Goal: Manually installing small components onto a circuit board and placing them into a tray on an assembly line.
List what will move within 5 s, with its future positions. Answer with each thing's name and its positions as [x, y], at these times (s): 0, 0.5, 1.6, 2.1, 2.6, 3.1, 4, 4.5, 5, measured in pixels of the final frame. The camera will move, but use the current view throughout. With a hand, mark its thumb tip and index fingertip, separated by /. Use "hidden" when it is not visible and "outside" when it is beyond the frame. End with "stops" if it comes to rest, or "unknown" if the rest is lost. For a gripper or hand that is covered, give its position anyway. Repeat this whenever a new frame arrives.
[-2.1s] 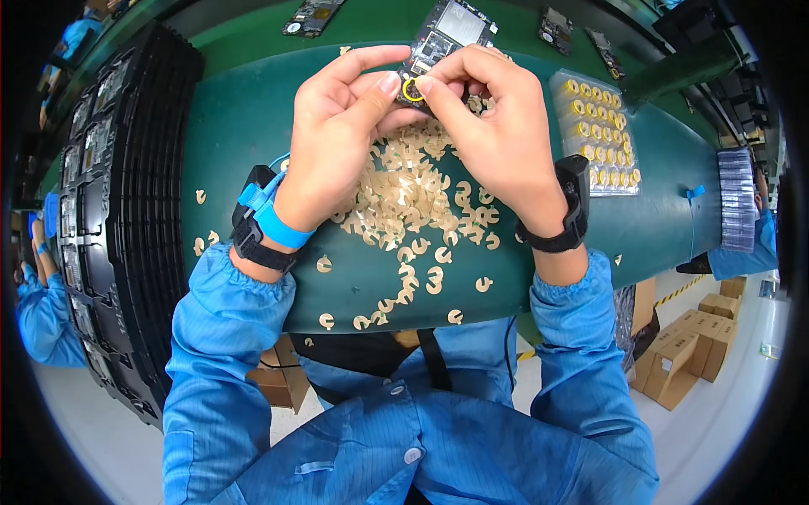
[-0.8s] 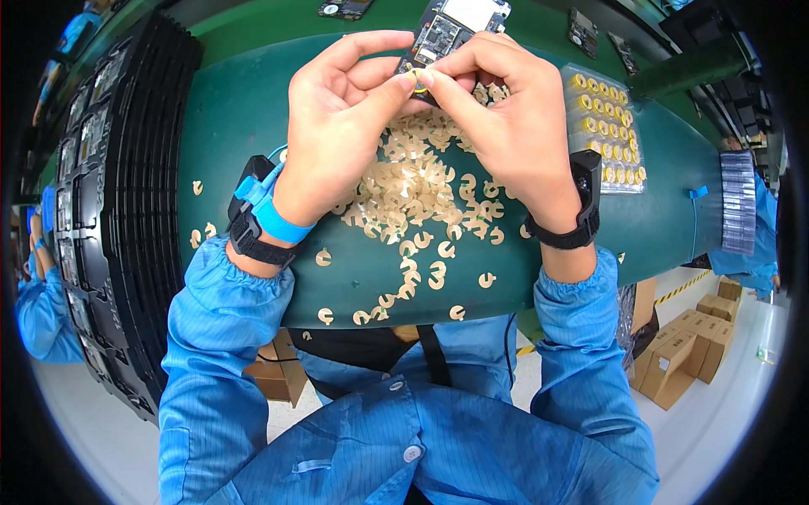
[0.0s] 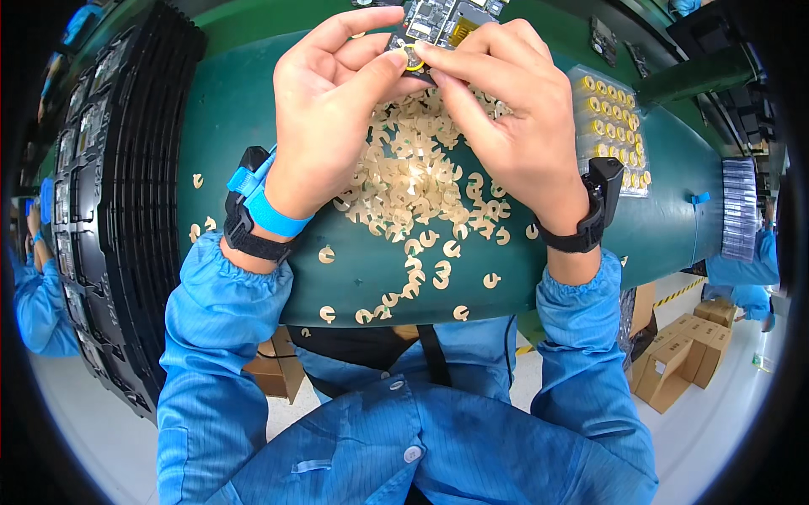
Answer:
black circuit board: [445, 20] [441, 20] [442, 20] [437, 22] [437, 13] outside [442, 0] outside [581, 31]
small yellow ring: [412, 58] [408, 54] [411, 55] [404, 50] [402, 51] [405, 48] [400, 56] [501, 11] hidden
right hand: [447, 83]/[432, 61] [447, 83]/[431, 57] [452, 80]/[435, 58] [471, 64]/[465, 48] [454, 56]/[456, 19] [461, 55]/[464, 17] [451, 60]/[448, 32] [551, 12]/outside [594, 37]/[594, 28]

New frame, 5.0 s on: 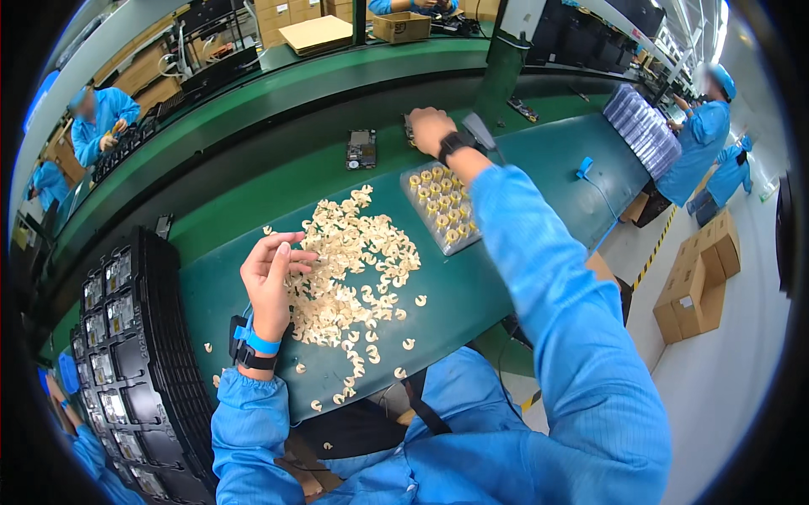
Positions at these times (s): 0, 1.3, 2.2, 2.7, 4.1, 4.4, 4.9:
black circuit board: [415, 129] [459, 122] [459, 122] [459, 122] hidden hidden hidden
black circuit board: [362, 149] [375, 141] [233, 234] [186, 219] [215, 247] [105, 448] [168, 295]
black circuit board: hidden [504, 106] [538, 134] [356, 256] [353, 265] stops
small yellow ring: hidden hidden hidden hidden [436, 244] [268, 388] [281, 284]
left hand: [286, 242]/[297, 234] [387, 154]/[360, 149] [227, 264]/[235, 249] [171, 279]/[184, 250] [169, 369]/[177, 287] unknown
right hand: [422, 129]/[420, 121] [505, 117]/[512, 98] [535, 164]/[545, 142] [376, 271]/[374, 247] [439, 236]/[426, 239] [261, 383]/[260, 393] [279, 272]/[273, 280]

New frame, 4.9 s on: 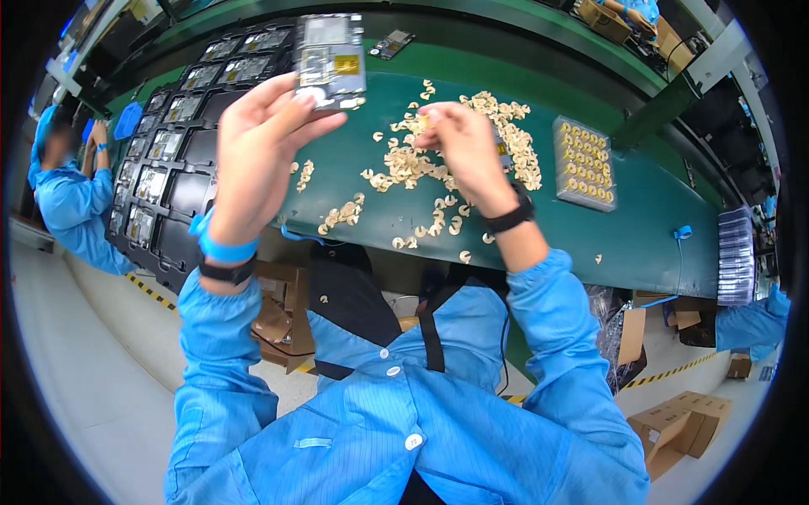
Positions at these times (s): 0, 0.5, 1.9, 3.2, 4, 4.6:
black circuit board: [330, 61] [477, 71] [473, 82] [487, 91] [484, 88] [500, 83]
small yellow ring: [426, 121] [496, 92] [479, 104] [481, 105] [493, 101] [476, 108]
left hand: [312, 94]/[318, 66] [476, 88]/[477, 87] [470, 110]/[470, 101] [471, 101]/[476, 105] [467, 96]/[471, 80] [468, 101]/[479, 93]
right hand: [433, 110]/[421, 115] [502, 88]/[496, 91] [489, 116]/[493, 107] [493, 112]/[494, 100] [498, 104]/[498, 103] [487, 113]/[488, 115]

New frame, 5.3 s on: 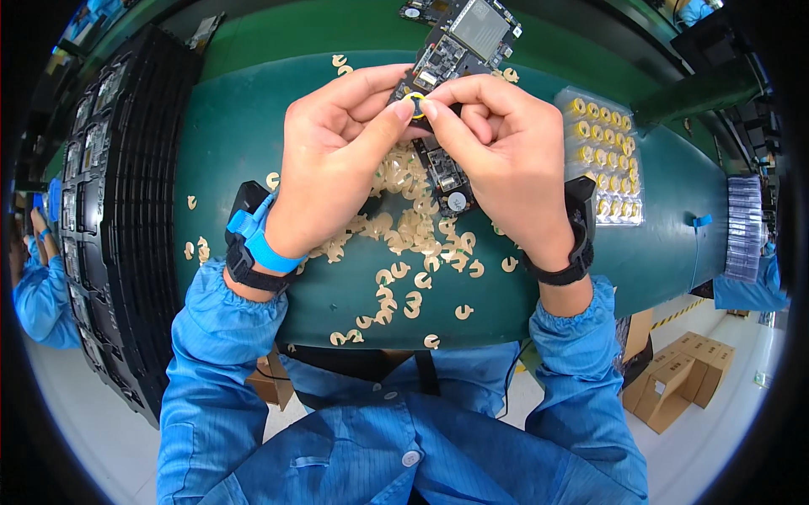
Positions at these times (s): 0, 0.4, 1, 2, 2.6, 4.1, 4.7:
black circuit board: [460, 53] [454, 62] hidden [476, 25] [577, 38] [663, 73] [663, 73]
black circuit board: [423, 8] [423, 8] [423, 8] [423, 8] [423, 8] [422, 32] [417, 104]
small yellow ring: hidden hidden hidden hidden hidden [625, 141] [423, 103]
right hand: [437, 115]/[442, 113] [437, 112]/[444, 106] [437, 110]/[430, 89] [449, 104]/[455, 78] [579, 40]/[591, 28] [627, 156]/[627, 148] [431, 91]/[428, 79]

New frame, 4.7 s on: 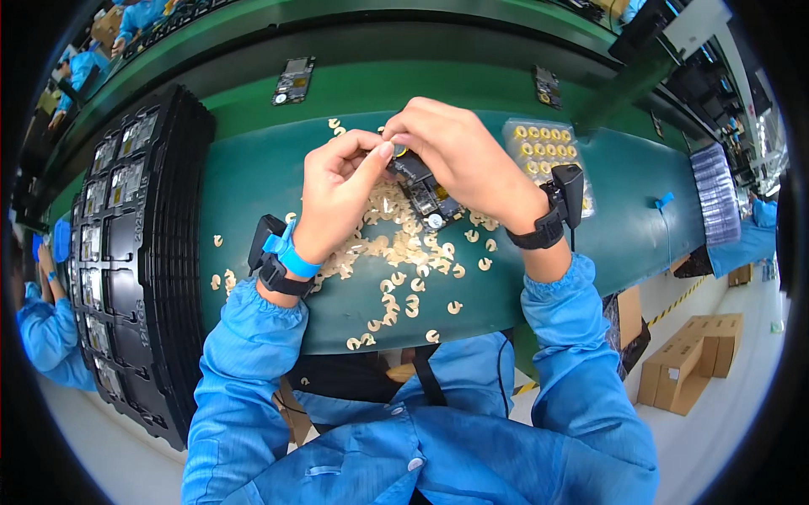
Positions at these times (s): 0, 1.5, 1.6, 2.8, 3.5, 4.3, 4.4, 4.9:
black circuit board: [394, 149] [392, 127] [389, 126] [396, 131] [414, 125] [412, 124] [412, 123] [410, 115]
small yellow ring: [398, 149] [373, 131] [370, 129] [390, 139] [390, 149] [391, 148] stops
left hand: [389, 150]/[397, 150] [365, 135]/[378, 131] [362, 133]/[376, 129] [384, 147]/[395, 141] [376, 138]/[393, 128] [385, 146]/[392, 127] [382, 146]/[390, 127] [380, 143]/[384, 122]
right hand: [402, 140]/[400, 132] [409, 148]/[410, 142] [413, 148]/[414, 141] [404, 139]/[406, 138] stops

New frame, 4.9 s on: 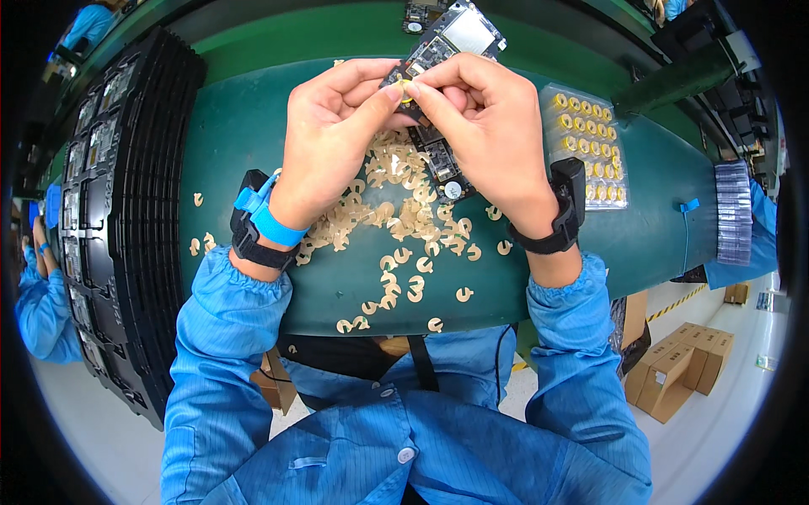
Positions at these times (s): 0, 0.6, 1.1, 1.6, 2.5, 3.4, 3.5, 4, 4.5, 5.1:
black circuit board: [445, 56] [437, 62] [423, 31] [560, 42] [629, 42] stops
black circuit board: [423, 13] [423, 13] [423, 13] [423, 13] [427, 35] [434, 58] [440, 52] [414, 95] [404, 47] [414, 43]
small yellow ring: [404, 92] [400, 87] [393, 76] hidden hidden hidden hidden hidden hidden hidden
small yellow ring: hidden hidden hidden hidden hidden [568, 110] [507, 88] [392, 90] [402, 69] [391, 77]
left hand: [397, 91]/[404, 66] [390, 81]/[401, 61] [387, 70]/[396, 49] [385, 74]/[392, 59] [388, 83]/[404, 76] [378, 82]/[394, 67] [383, 82]/[402, 75] [387, 91]/[402, 91] [388, 90]/[394, 83] [379, 81]/[394, 79]
right hand: [420, 94]/[431, 93] [421, 87]/[436, 86] [434, 62]/[445, 71] [556, 32]/[567, 38] [433, 73]/[464, 40] [582, 109]/[574, 112] [527, 84]/[522, 87] [408, 92]/[410, 74] [420, 76]/[428, 70] [419, 86]/[426, 78]

